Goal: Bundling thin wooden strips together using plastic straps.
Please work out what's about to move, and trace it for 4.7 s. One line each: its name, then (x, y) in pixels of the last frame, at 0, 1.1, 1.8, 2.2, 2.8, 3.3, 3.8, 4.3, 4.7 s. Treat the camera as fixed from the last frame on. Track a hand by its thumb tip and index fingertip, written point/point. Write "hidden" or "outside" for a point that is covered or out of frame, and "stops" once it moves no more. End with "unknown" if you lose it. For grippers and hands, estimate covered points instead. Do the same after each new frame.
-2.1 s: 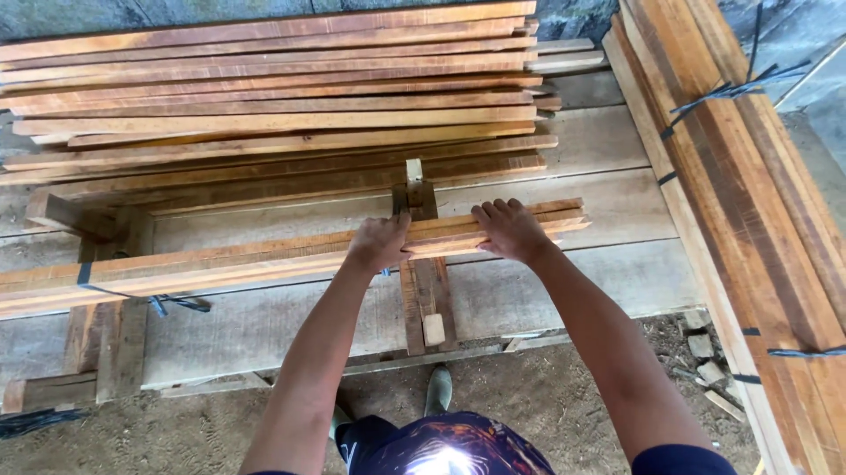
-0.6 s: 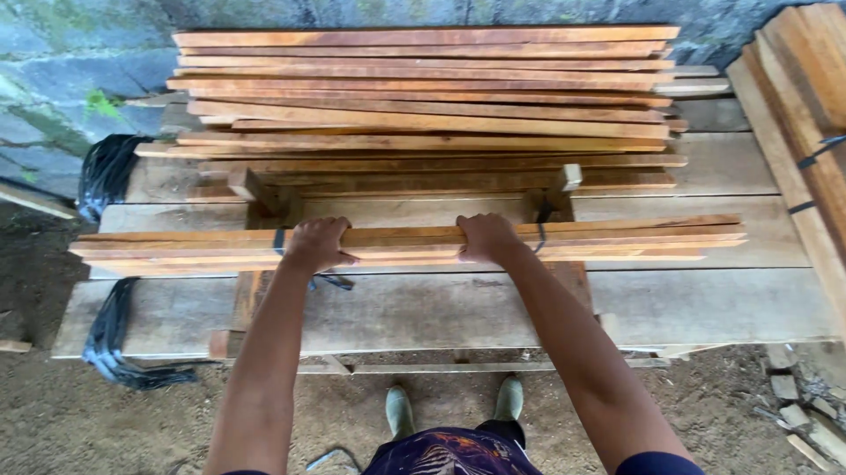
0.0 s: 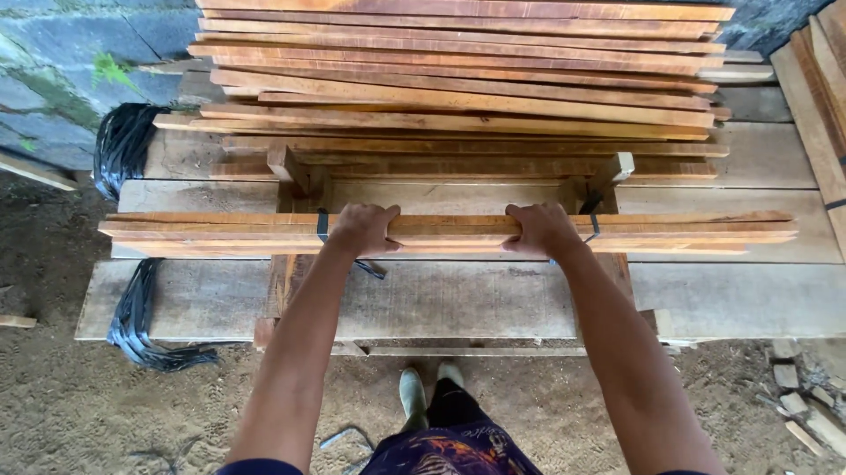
strapped bundle of wooden strips: (449, 234) (446, 219) (431, 227) (441, 222) (446, 228) (445, 208) (443, 196) (451, 200) (452, 197)
left hand: (393, 247)/(396, 214) (410, 213)/(399, 190) (399, 197)/(385, 198) (407, 214)/(391, 192) (379, 252)/(400, 212) (381, 200)/(388, 199) (370, 205)/(379, 163) (378, 213)/(383, 173) (388, 187)/(390, 163)
right hand: (509, 246)/(510, 218) (488, 218)/(505, 190) (480, 207)/(498, 192) (478, 229)/(503, 200) (509, 257)/(500, 207) (519, 218)/(516, 204) (508, 218)/(511, 171) (510, 212)/(519, 186) (496, 218)/(511, 182)

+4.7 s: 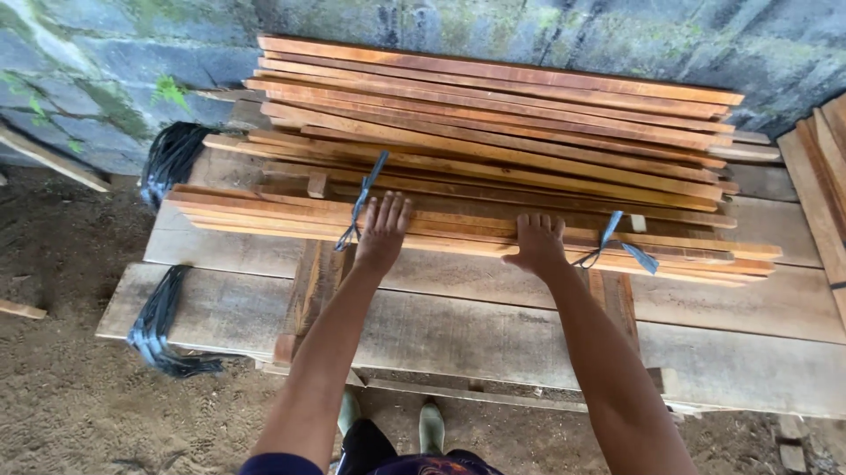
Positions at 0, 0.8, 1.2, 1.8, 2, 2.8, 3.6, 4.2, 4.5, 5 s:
strapped bundle of wooden strips: (463, 235) (458, 234) (446, 235) (430, 236) (428, 234) (443, 241) (429, 239) (440, 241) (466, 245) (462, 240)
left hand: (403, 219)/(407, 198) (273, 229)/(266, 191) (267, 230)/(265, 192) (170, 193)/(162, 179) (171, 193)/(178, 188) (198, 245)/(174, 196) (204, 232)/(157, 189) (280, 257)/(266, 203) (353, 269)/(351, 217) (419, 265)/(430, 210)
right hand: (503, 259)/(521, 226) (321, 246)/(358, 212) (323, 241)/(348, 198) (279, 238)/(264, 194) (248, 227)/(265, 196) (281, 236)/(279, 207) (274, 235)/(270, 205) (272, 239)/(268, 198) (390, 266)/(392, 205) (531, 265)/(532, 227)

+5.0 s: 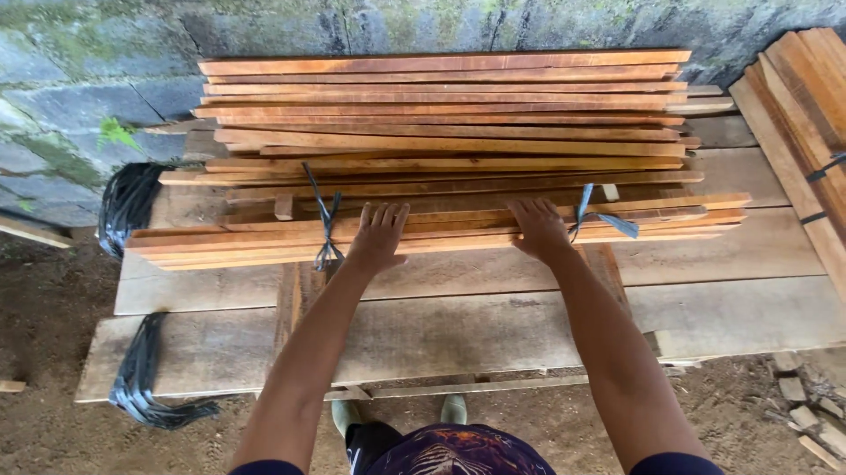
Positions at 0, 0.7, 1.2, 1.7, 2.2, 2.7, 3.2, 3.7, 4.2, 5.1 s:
strapped bundle of wooden strips: (443, 231) (443, 228) (446, 248) (447, 271) (444, 253) (443, 256) (439, 271) (439, 265) (442, 266) (446, 268)
left hand: (403, 262)/(406, 205) (407, 246)/(407, 211) (401, 267)/(403, 235) (408, 290)/(405, 251) (421, 242)/(404, 213) (416, 241)/(403, 219) (411, 231)/(388, 258) (410, 232)/(389, 255) (396, 228)/(391, 229) (402, 272)/(402, 287)
right hand: (515, 245)/(511, 208) (515, 241)/(511, 205) (522, 265)/(515, 234) (505, 277)/(517, 252) (492, 244)/(511, 208) (491, 242)/(505, 216) (473, 236)/(497, 254) (465, 227)/(495, 250) (477, 227)/(496, 237) (467, 243)/(498, 249)

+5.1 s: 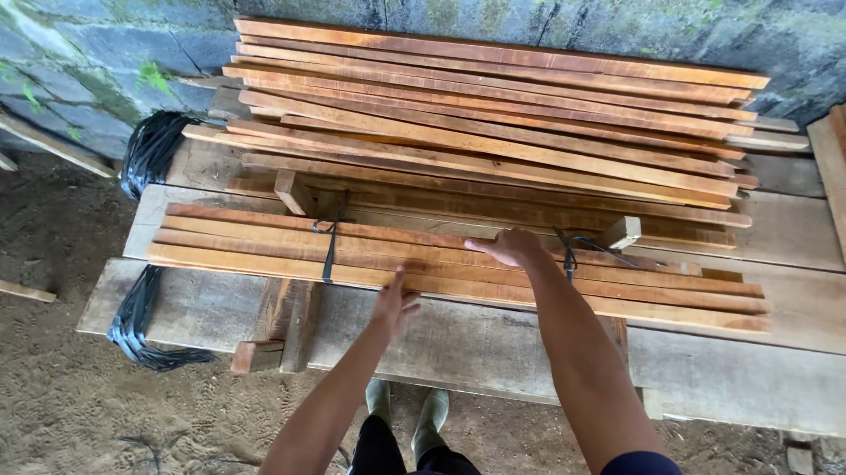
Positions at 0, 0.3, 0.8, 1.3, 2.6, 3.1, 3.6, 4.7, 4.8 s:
strapped bundle of wooden strips: (443, 269) (440, 272) (472, 264) (727, 369) outside outside outside outside outside
left hand: (398, 266)/(399, 280) (398, 278)/(397, 287) (414, 253)/(412, 238) (493, 234)/(492, 207) outside outside outside outside outside
right hand: (466, 247)/(499, 258) (467, 257)/(503, 264) (518, 241)/(563, 233) (680, 284)/(751, 294) outside outside outside outside outside

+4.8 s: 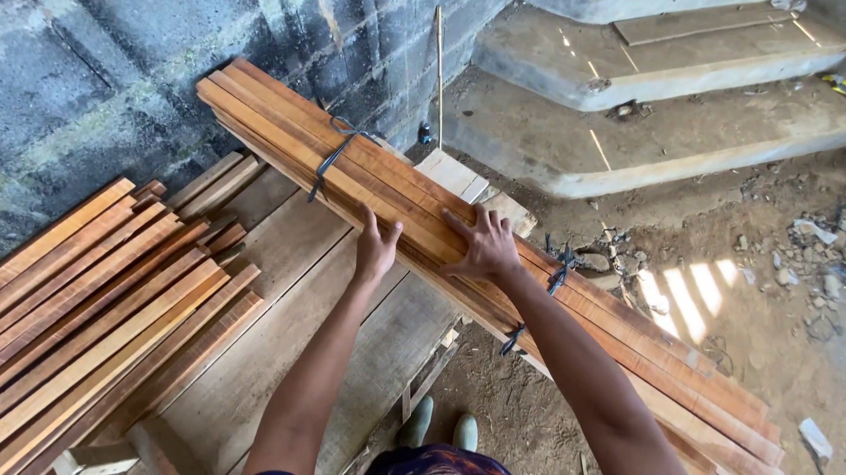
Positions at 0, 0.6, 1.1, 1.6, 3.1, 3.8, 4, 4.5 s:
strapped bundle of wooden strips: (443, 231) (446, 242) (445, 239) (456, 234) (173, 260) stops
left hand: (401, 225)/(361, 202) (403, 225)/(385, 195) (452, 242)/(416, 201) (441, 239)/(433, 212) outside outside outside outside
right hand: (438, 274)/(446, 211) (429, 275)/(441, 214) (429, 273)/(445, 213) (444, 250)/(448, 216) outside outside outside outside

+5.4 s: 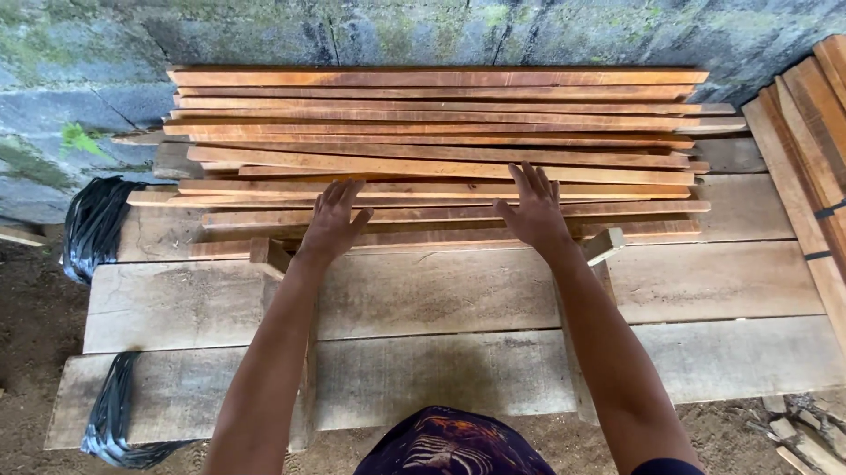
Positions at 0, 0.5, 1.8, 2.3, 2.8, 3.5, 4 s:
thin reddish-brown wooden strip: (446, 239) (446, 239) (450, 245) (442, 218) (444, 199) (444, 283) (442, 283)
left hand: (372, 212)/(365, 181) (376, 202)/(373, 181) (370, 267)/(367, 240) (356, 228)/(354, 212) (345, 213)/(340, 181) (350, 303)/(344, 280) (372, 295)/(355, 276)
right hand: (497, 205)/(510, 165) (493, 194)/(500, 165) (507, 254)/(510, 227) (524, 233)/(532, 209) (541, 209)/(562, 181) (526, 290)/(534, 266) (516, 293)/(523, 273)

